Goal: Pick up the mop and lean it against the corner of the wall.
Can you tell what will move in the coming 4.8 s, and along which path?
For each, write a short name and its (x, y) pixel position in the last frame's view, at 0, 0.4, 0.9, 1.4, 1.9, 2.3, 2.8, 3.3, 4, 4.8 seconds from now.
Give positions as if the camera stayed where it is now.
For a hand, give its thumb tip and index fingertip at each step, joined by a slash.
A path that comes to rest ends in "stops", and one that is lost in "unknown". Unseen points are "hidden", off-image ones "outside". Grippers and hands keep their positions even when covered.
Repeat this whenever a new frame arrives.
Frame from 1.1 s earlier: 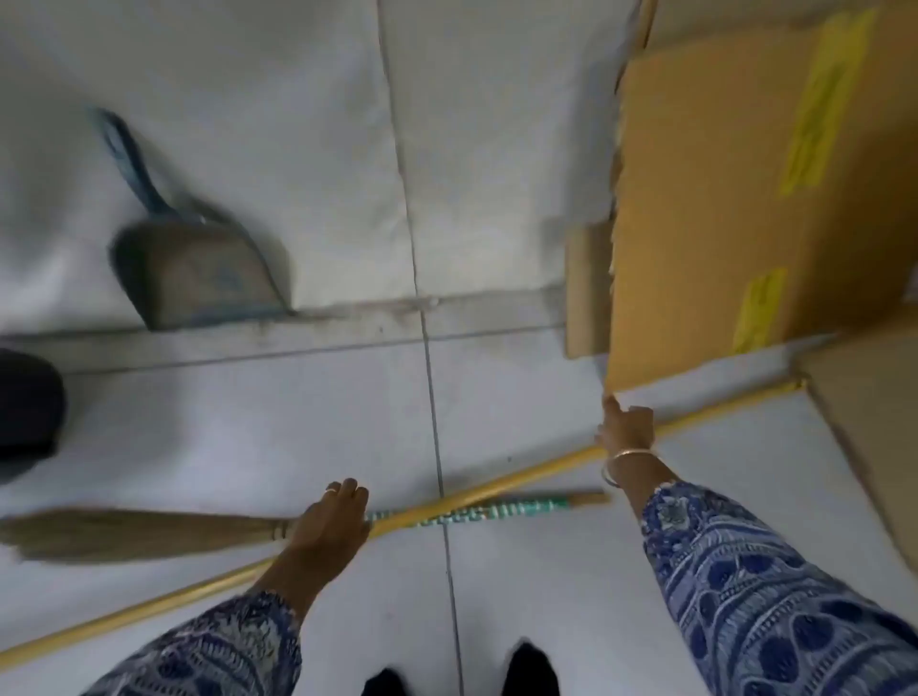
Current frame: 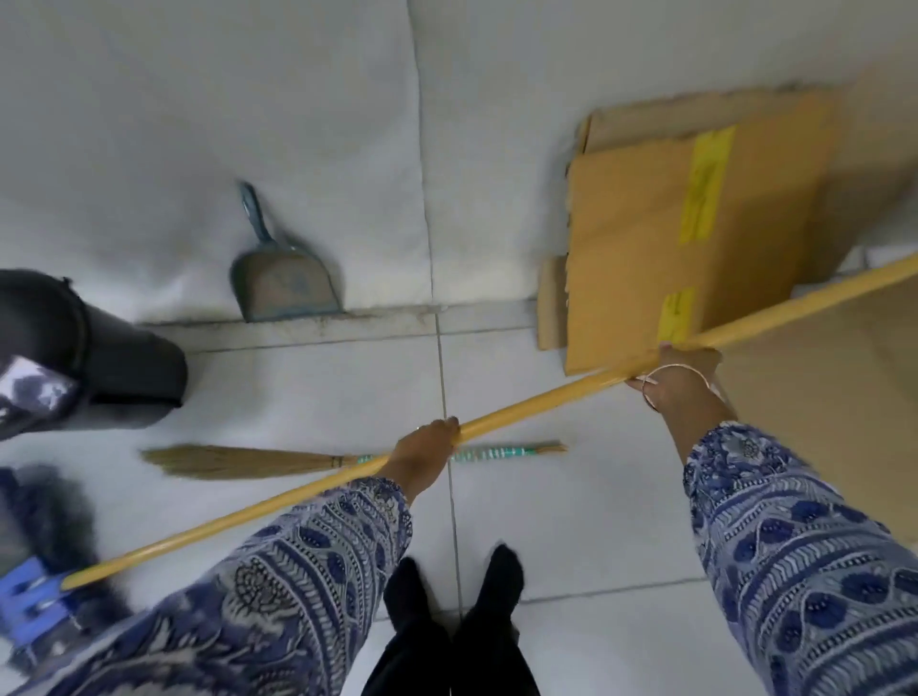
blue flat mop with yellow handle: (430, 443) (679, 240) hidden hidden hidden hidden hidden hidden hidden hidden
left hand: (451, 441)/(450, 430) (629, 278)/(601, 260) unknown

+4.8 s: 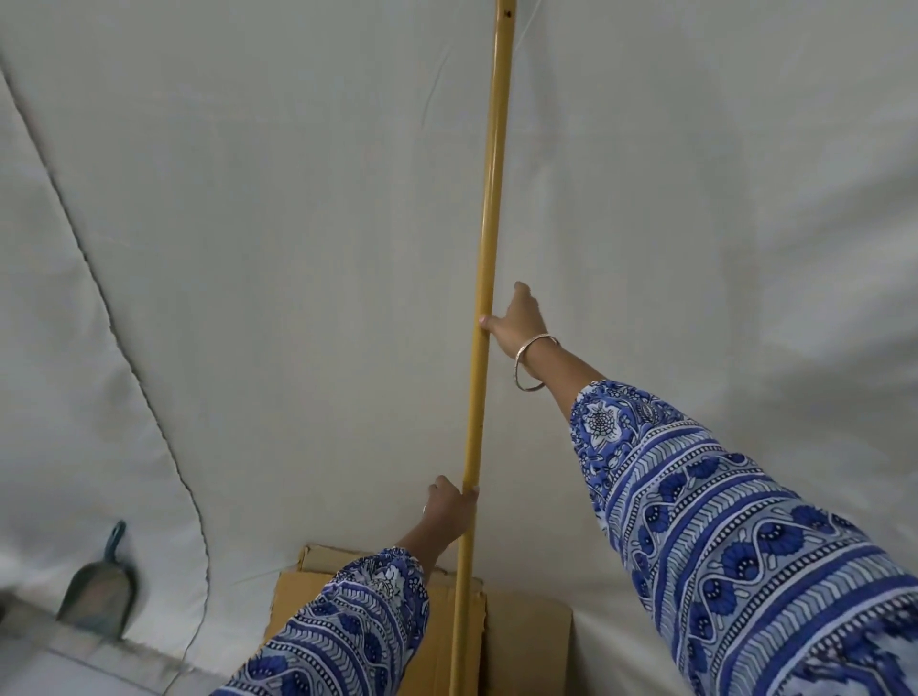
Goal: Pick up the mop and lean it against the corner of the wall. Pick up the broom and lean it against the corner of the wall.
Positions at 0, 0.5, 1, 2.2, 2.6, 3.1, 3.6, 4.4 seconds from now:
blue flat mop with yellow handle: (470, 481) (457, 548) stops
left hand: (472, 485)/(448, 487) (269, 496)/(251, 497) outside outside outside outside outside outside
right hand: (485, 318)/(518, 285) (290, 294)/(304, 251) outside outside outside outside outside outside

